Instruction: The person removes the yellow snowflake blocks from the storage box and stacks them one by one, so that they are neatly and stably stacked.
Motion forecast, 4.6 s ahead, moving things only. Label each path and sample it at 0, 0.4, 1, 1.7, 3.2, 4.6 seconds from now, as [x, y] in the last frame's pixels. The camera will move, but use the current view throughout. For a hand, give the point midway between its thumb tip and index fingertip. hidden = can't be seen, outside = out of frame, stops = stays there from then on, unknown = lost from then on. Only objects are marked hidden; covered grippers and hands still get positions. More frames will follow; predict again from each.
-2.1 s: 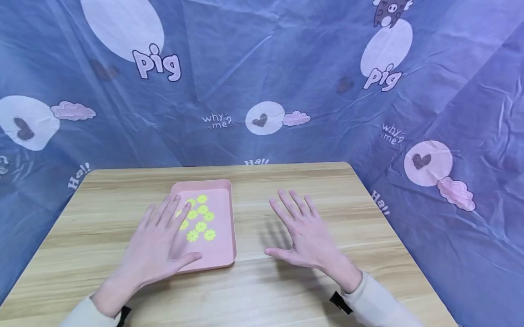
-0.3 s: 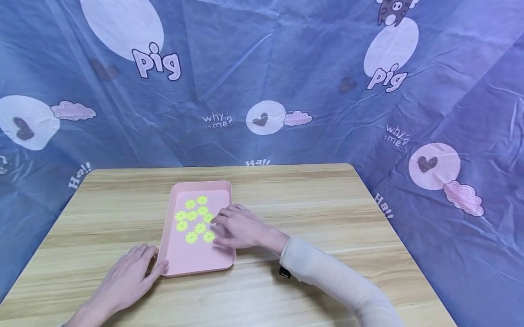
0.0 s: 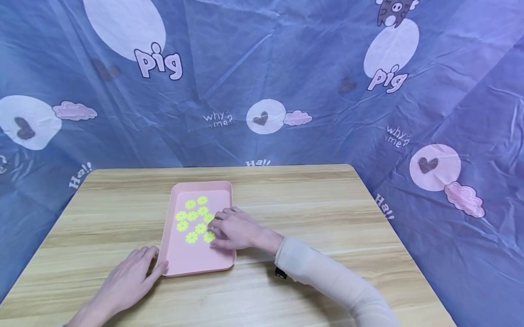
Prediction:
yellow snowflake block: [209, 237] [208, 237] [209, 239] [207, 242] [244, 218] [268, 210]
right hand: [212, 239] [211, 240] [213, 240] [213, 240] [252, 217] [278, 209]

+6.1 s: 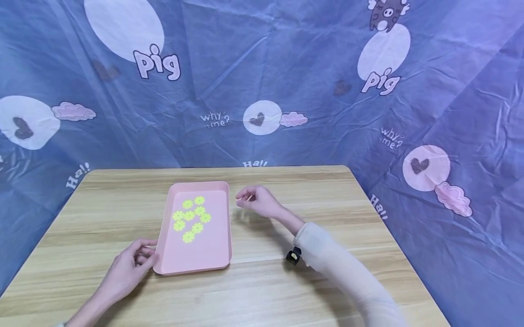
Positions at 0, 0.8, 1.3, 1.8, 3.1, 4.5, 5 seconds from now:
yellow snowflake block: [205, 218] [205, 218] [205, 218] [204, 217] [207, 219] [220, 207] [240, 202]
right hand: [240, 203] [209, 204] [207, 212] [207, 219] [209, 219] [227, 205] [248, 201]

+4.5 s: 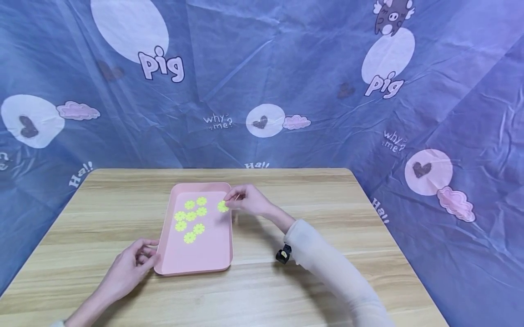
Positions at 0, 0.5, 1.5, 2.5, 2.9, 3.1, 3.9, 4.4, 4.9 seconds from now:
yellow snowflake block: [223, 206] [242, 202] [267, 209] [267, 212] stops
left hand: [161, 253] [161, 254] [163, 259] [162, 258] [162, 258] [162, 258] [162, 258] [163, 263] [163, 264]
right hand: [229, 205] [249, 201] [274, 208] [273, 212] [273, 213] [273, 213] [273, 210] [247, 212] [221, 218]

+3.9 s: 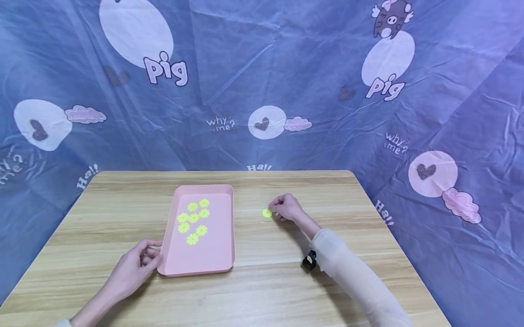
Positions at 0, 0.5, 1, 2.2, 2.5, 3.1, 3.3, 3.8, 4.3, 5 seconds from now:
yellow snowflake block: [201, 231] [201, 231] [201, 231] [201, 232] [201, 233] [202, 234] [203, 234] [205, 232] [208, 226] [226, 211]
right hand: [273, 210] [247, 212] [221, 217] [204, 233] [204, 235] [206, 236] [206, 236] [210, 231] [213, 225] [234, 210]

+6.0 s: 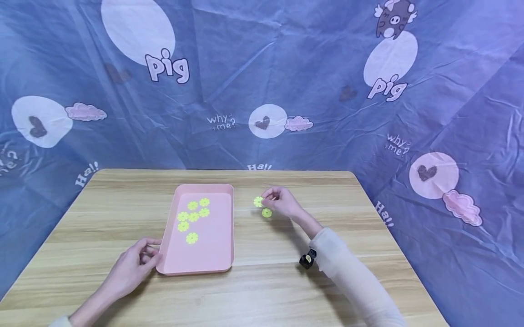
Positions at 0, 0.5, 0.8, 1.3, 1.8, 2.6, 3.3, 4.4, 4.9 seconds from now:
yellow snowflake block: [259, 202] [265, 207] [266, 210] [266, 211] [266, 212] [266, 212] hidden [268, 214] [268, 214]
right hand: [267, 202] [273, 208] [275, 210] [275, 212] [274, 212] [275, 213] [254, 211] [202, 233] [197, 241]

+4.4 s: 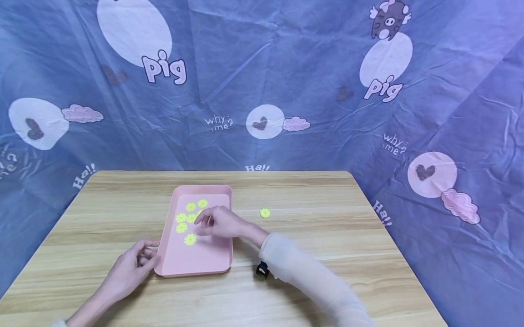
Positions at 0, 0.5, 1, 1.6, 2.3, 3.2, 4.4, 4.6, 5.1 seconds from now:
yellow snowflake block: [190, 240] [190, 240] [188, 238] [188, 238] [191, 237] [202, 232] [250, 210] [256, 208] [264, 208]
right hand: [199, 232] [195, 239] [191, 240] [191, 241] [197, 237] [208, 232] [258, 211] [264, 209] [273, 210]

